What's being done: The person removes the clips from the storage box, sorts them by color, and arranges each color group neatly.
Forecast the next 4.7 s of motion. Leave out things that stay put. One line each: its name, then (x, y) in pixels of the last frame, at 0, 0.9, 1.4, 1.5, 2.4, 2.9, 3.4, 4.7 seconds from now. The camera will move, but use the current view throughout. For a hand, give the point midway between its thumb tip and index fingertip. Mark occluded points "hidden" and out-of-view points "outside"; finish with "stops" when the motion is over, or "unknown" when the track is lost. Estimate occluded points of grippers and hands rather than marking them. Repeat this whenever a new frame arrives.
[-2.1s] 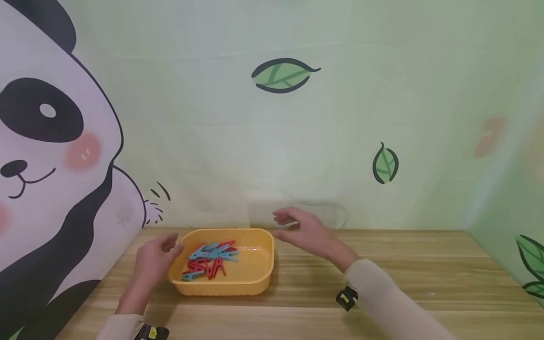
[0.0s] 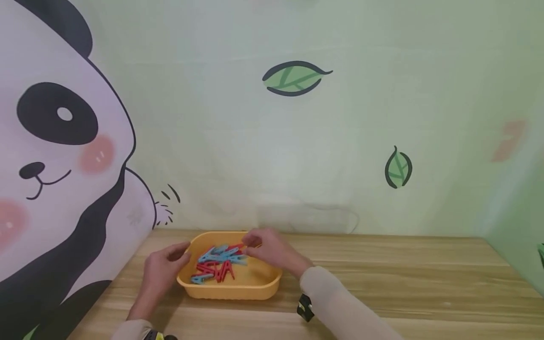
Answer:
blue plastic clothespin: (235, 259) (235, 259) (235, 259) (235, 259) (233, 258) (239, 250) (256, 241) (308, 239)
right hand: (242, 242) (234, 245) (236, 250) (236, 251) (238, 254) (240, 245) (254, 238) (301, 235)

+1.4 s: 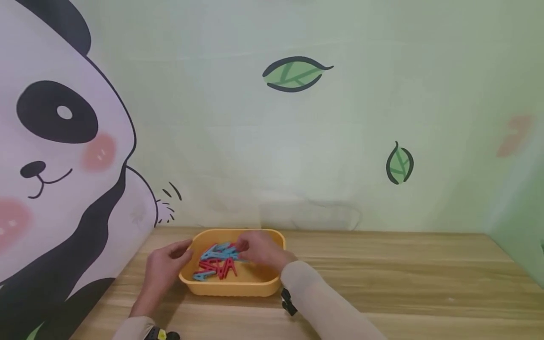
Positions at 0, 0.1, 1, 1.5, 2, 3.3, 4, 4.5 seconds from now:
blue plastic clothespin: (233, 255) (233, 255) (235, 256) (241, 247) (258, 238) (309, 236) (314, 250) (315, 253)
right hand: (237, 247) (237, 248) (240, 251) (242, 242) (256, 235) (303, 232) (307, 244) (310, 247)

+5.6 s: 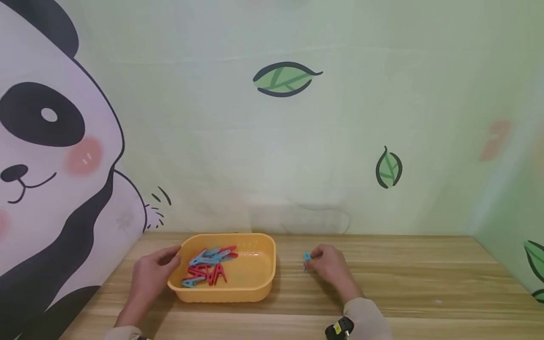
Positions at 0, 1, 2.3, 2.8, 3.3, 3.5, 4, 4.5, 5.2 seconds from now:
right hand: (303, 254) (282, 241) (220, 265) (219, 266) (218, 268) (219, 269) (213, 270) (203, 269) (198, 273)

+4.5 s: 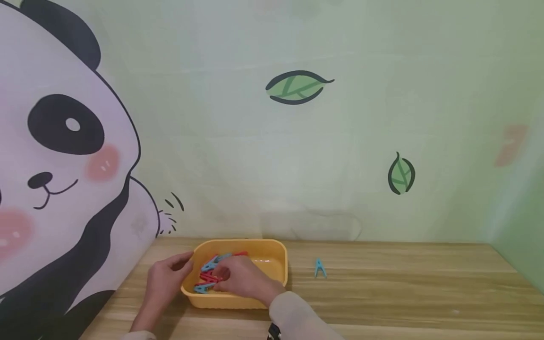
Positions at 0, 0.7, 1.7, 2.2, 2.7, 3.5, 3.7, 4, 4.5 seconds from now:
blue plastic clothespin: (204, 288) (204, 288) (205, 287) (208, 279) (225, 262) (281, 240) (293, 238) (314, 240) (332, 247)
right hand: (215, 275) (210, 279) (211, 280) (214, 274) (228, 258) (281, 239) (293, 237) (311, 238) (328, 245)

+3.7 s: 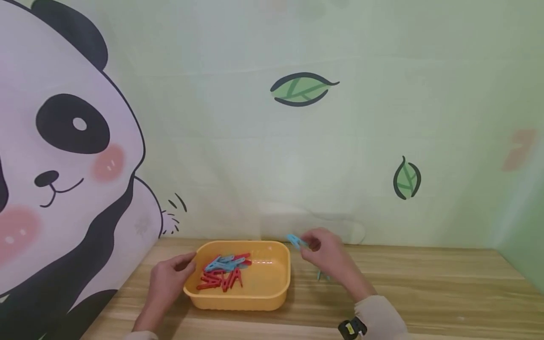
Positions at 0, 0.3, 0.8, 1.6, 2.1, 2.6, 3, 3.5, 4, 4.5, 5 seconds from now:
blue plastic clothespin: (296, 241) (317, 243) (335, 251) (347, 265) (348, 269) stops
right hand: (295, 240) (314, 241) (331, 249) (342, 259) (342, 264) (340, 266) (340, 263) (320, 242) (274, 245) (246, 250) (238, 254)

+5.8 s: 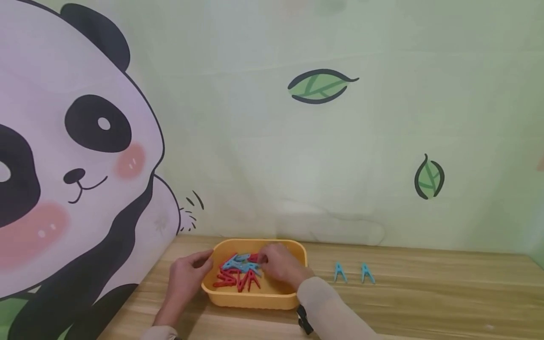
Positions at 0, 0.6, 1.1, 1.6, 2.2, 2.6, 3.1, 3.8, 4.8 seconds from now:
blue plastic clothespin: (251, 267) (251, 267) (255, 252) (280, 243) (321, 236) (348, 236) (371, 238) (387, 251) (390, 268)
right hand: (257, 258) (255, 262) (255, 248) (278, 240) (316, 234) (342, 234) (362, 236) (378, 247) (381, 263)

